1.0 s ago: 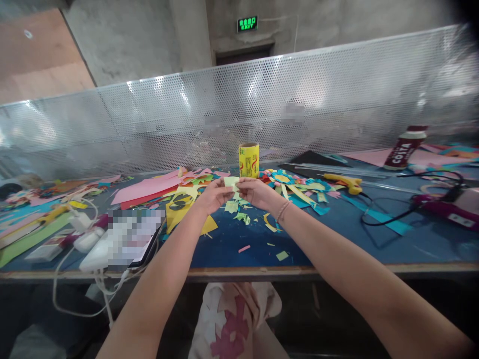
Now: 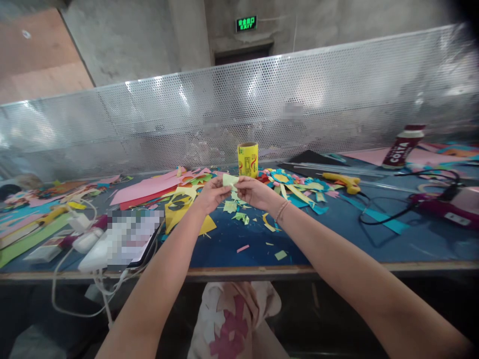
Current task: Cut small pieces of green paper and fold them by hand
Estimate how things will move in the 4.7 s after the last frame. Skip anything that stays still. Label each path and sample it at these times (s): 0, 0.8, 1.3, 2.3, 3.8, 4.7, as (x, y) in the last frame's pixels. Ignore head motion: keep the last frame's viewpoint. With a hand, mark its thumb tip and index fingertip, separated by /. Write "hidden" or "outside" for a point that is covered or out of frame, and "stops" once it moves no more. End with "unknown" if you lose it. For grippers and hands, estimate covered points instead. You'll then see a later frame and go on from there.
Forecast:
small light green paper piece: (230, 182) (231, 183) (230, 183) (231, 183) (234, 180) (238, 176)
right hand: (234, 186)/(239, 182) (236, 184)/(237, 179) (235, 185)/(237, 180) (236, 184)/(237, 179) (235, 180)/(239, 180) (236, 177)/(235, 173)

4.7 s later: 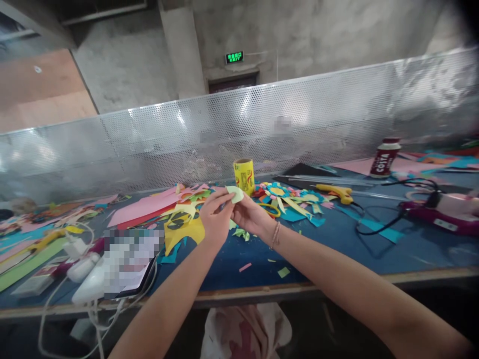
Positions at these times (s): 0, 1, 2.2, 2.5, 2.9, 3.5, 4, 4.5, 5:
right hand: (234, 195)/(232, 190) (232, 197)/(236, 195) (232, 196)/(237, 199) (231, 195)/(235, 199) (230, 195)/(232, 200) (230, 196)/(231, 202) (231, 199)/(232, 204) (235, 198)/(238, 205) (232, 199)/(229, 194)

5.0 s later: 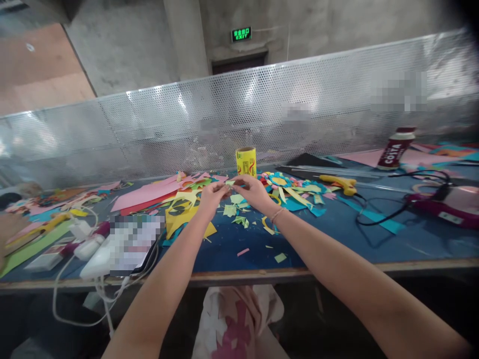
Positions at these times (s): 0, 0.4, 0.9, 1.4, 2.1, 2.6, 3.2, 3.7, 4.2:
right hand: (233, 187)/(230, 182) (235, 186)/(228, 184) (231, 190)/(223, 187) (231, 190)/(223, 188) (232, 195)/(222, 191) (230, 190)/(223, 188) (232, 186)/(229, 185) stops

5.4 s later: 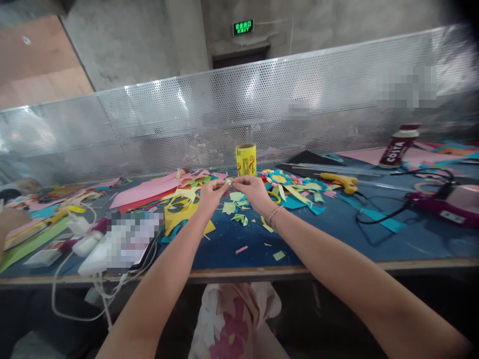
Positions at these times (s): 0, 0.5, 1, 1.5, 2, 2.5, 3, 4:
small light green paper piece: (228, 182) (228, 185) (231, 184) (232, 186) (228, 185) (227, 184) (217, 181) (212, 178)
red-handled scissors: hidden hidden hidden (256, 203) (256, 203) (256, 203) (258, 196) (234, 197)
left hand: (232, 183)/(230, 184) (233, 185)/(230, 188) (232, 185)/(231, 191) (232, 186)/(231, 189) (230, 186)/(229, 190) (226, 183)/(225, 188) (218, 181)/(216, 180) (215, 176)/(213, 179)
right hand: (231, 184)/(231, 182) (231, 184)/(232, 187) (231, 183)/(233, 187) (230, 188)/(235, 192) (231, 185)/(238, 195) (248, 191)/(251, 191) (253, 193)/(259, 194) (223, 195)/(231, 199)

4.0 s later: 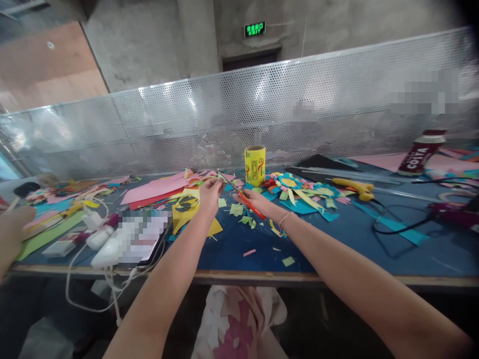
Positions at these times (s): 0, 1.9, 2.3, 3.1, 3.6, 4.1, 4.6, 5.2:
small light green paper piece: (222, 179) (226, 182) (237, 188) (236, 188) (236, 184) stops
red-handled scissors: (244, 199) (270, 195) hidden hidden hidden hidden hidden hidden
left hand: (224, 178)/(222, 180) (227, 184)/(223, 180) (237, 188)/(235, 188) stops
right hand: (231, 197)/(239, 201) (260, 186)/(261, 184) (243, 187)/(236, 185) (243, 192)/(234, 191) (245, 185)/(238, 183) (245, 186)/(238, 188) (242, 186)/(240, 188) (244, 191)/(237, 192)

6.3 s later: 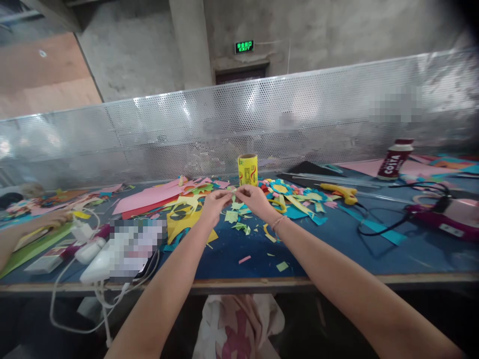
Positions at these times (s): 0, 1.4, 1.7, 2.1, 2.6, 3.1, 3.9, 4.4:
right hand: (234, 192)/(234, 196) (236, 191)/(235, 193) (238, 189)/(237, 192) (238, 187)/(242, 183) (234, 192)/(235, 193) (235, 192)/(235, 197) (238, 195)/(232, 194) (236, 192)/(237, 196)

